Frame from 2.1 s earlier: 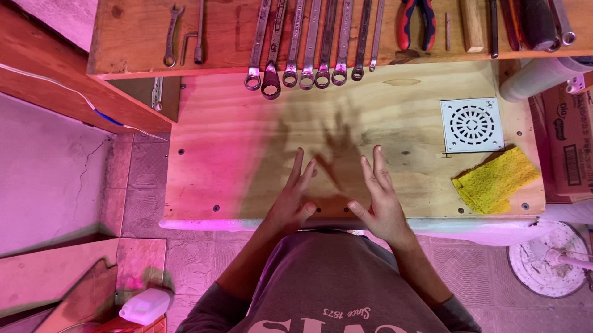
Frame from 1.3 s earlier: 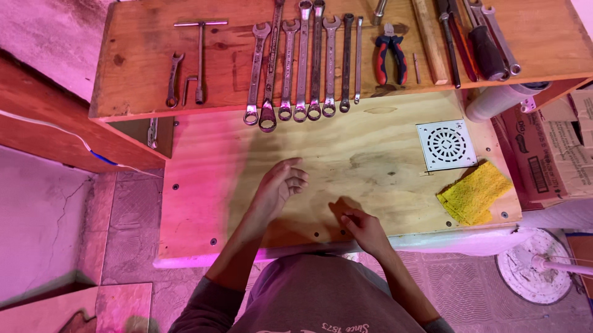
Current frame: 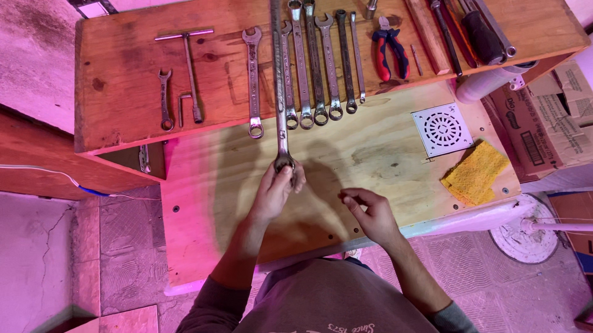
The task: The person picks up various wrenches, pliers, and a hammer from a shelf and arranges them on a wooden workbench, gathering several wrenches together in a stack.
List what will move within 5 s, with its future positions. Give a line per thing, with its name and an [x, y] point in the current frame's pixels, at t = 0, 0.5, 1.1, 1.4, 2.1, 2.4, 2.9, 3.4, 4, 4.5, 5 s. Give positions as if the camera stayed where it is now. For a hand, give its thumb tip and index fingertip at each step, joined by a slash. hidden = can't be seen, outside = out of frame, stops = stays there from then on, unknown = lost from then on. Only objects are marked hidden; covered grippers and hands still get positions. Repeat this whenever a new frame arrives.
long double ring wrench: [279, 79] [383, 157] [348, 165] [346, 164] [338, 172] [335, 170] [331, 157] stops
silver combination wrench: [288, 74] [288, 74] [288, 74] [288, 74] [288, 74] [288, 74] [288, 74] [288, 74] [288, 74] [290, 80] [286, 107]
left hand: [289, 166]/[298, 168] [324, 225]/[328, 229] [283, 188]/[278, 178] [298, 191]/[286, 173] [298, 189]/[291, 176] [296, 185]/[290, 172] [291, 170]/[285, 158] [292, 171]/[274, 159] [281, 140]/[292, 138] [290, 125]/[296, 131] [306, 176]/[312, 171]
right hand: [346, 198]/[340, 191] [431, 157]/[405, 124] [404, 142]/[407, 132] [385, 150]/[397, 139] [373, 165]/[384, 152] [372, 164]/[383, 151] [367, 148]/[379, 135] [368, 151]/[386, 130] [367, 201]/[365, 201] [357, 209]/[354, 207] [339, 191]/[329, 183]

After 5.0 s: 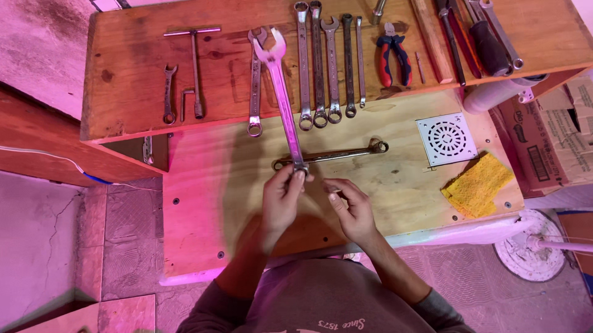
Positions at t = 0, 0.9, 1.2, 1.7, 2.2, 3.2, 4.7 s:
silver combination wrench: [284, 104] [319, 191] [329, 188] [351, 177] [380, 174] [381, 164] [381, 164]
silver double ring wrench: [303, 65] [303, 65] [303, 65] [303, 65] [303, 65] [303, 65] [383, 163]
left hand: [301, 174]/[307, 169] [317, 194]/[316, 188] [326, 183]/[323, 178] [350, 176]/[343, 170] [376, 172]/[368, 167] [320, 142]/[327, 148] [328, 200]/[333, 199]
right hand: [332, 191]/[323, 182] [322, 230]/[322, 230] [329, 226]/[340, 218] [345, 218]/[360, 204] [373, 214]/[389, 204] [352, 203]/[352, 200] [405, 174]/[364, 141]

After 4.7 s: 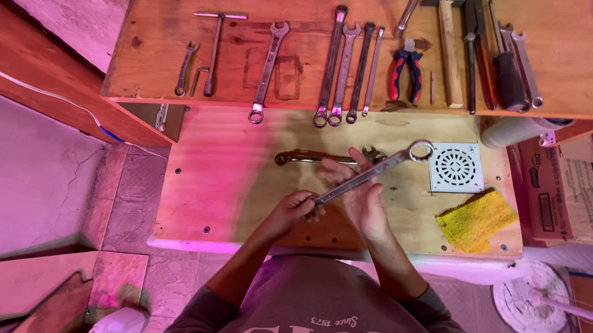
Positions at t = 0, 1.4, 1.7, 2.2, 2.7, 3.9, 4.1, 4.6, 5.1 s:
silver double ring wrench: [369, 174] [324, 183] [323, 179] [323, 173] [357, 177] [364, 183] stops
dark steel double ring wrench: [331, 65] [331, 65] [331, 65] [331, 65] [331, 65] [331, 65] [331, 65] [326, 61] [333, 116]
left hand: [314, 200]/[320, 201] [325, 144]/[321, 142] [318, 174]/[318, 166] [305, 213]/[310, 204] [307, 209]/[309, 205] [316, 136]/[325, 140] [311, 115]/[327, 130] [318, 115]/[327, 131] [316, 172]/[323, 181]
right hand: [382, 187]/[352, 148] [316, 223]/[329, 213] [315, 220]/[332, 213] [322, 200]/[322, 186] [350, 200]/[355, 187] [360, 222]/[357, 217] [369, 222]/[365, 216] [367, 218]/[363, 213] [345, 192]/[342, 177]

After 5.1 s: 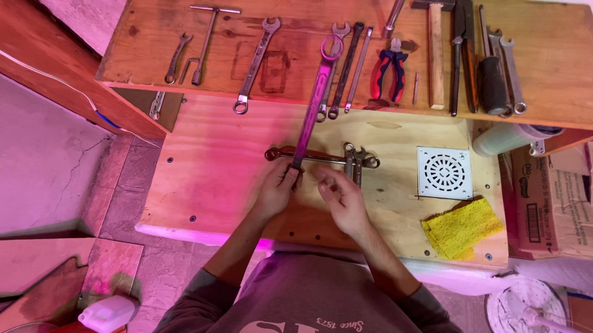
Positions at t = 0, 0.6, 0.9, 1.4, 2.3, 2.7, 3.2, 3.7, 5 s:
dark steel double ring wrench: [313, 109] [292, 178] [291, 182] [292, 180] [292, 174] [313, 177] [339, 175] [338, 175] [342, 187]
left hand: [295, 164]/[303, 174] [285, 188]/[289, 186] [293, 179]/[292, 181] [294, 175]/[290, 174] [277, 183]/[277, 181] [276, 185]/[276, 183] [276, 184]/[275, 183] [275, 181]/[275, 180] [239, 101]/[250, 104]
right hand: [321, 185]/[319, 170] [294, 206]/[294, 210] [291, 203]/[292, 212] [286, 196]/[295, 199] [291, 198]/[291, 186] [308, 197]/[310, 186] [336, 197]/[334, 187] [328, 199]/[333, 187] [324, 218]/[323, 209]

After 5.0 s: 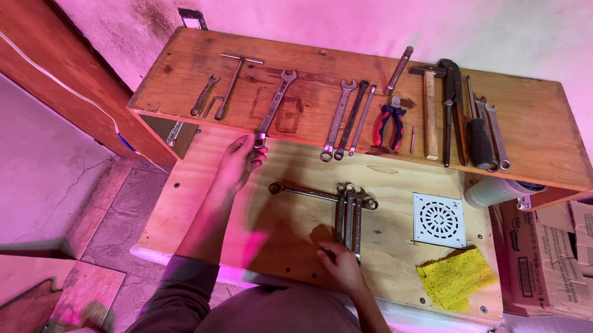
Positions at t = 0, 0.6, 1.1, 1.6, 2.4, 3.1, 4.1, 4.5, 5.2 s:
large silver combination wrench: [274, 106] [277, 127] [298, 195] [284, 219] [290, 205] [316, 208] [329, 220] stops
left hand: [252, 135]/[262, 138] [267, 173]/[271, 169] [253, 198]/[259, 197] [285, 185]/[284, 183] [282, 191]/[278, 180] [270, 225]/[270, 221] [273, 225]/[272, 223] [306, 186]/[309, 186] [325, 157]/[332, 152]
right hand: [320, 253]/[319, 244] [306, 236]/[300, 227] [352, 198]/[329, 189] [281, 255]/[289, 240] [281, 230]/[288, 216] [308, 225]/[312, 212] [313, 248]/[317, 240] [317, 250]/[316, 245] [330, 251]/[329, 246]

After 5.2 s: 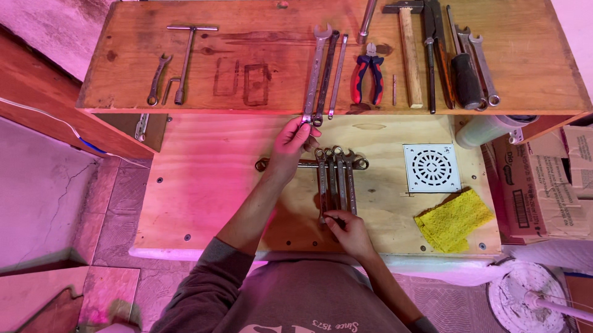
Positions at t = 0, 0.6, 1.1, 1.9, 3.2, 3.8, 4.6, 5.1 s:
silver combination wrench: [314, 76] [344, 155] [305, 205] [282, 192] [305, 175] [311, 188] stops
left hand: [305, 125]/[311, 118] [300, 193]/[306, 185] [261, 194]/[262, 190] [277, 171]/[279, 164] [255, 204]/[260, 199] [263, 204]/[263, 202] [303, 118]/[321, 123] [308, 120]/[317, 122]
right hand: [326, 218]/[325, 214] [352, 190]/[326, 172] [348, 198]/[333, 196] [279, 216]/[282, 212] [279, 205]/[287, 189] [293, 216]/[298, 207] [338, 232]/[335, 227] [337, 224]/[335, 219]

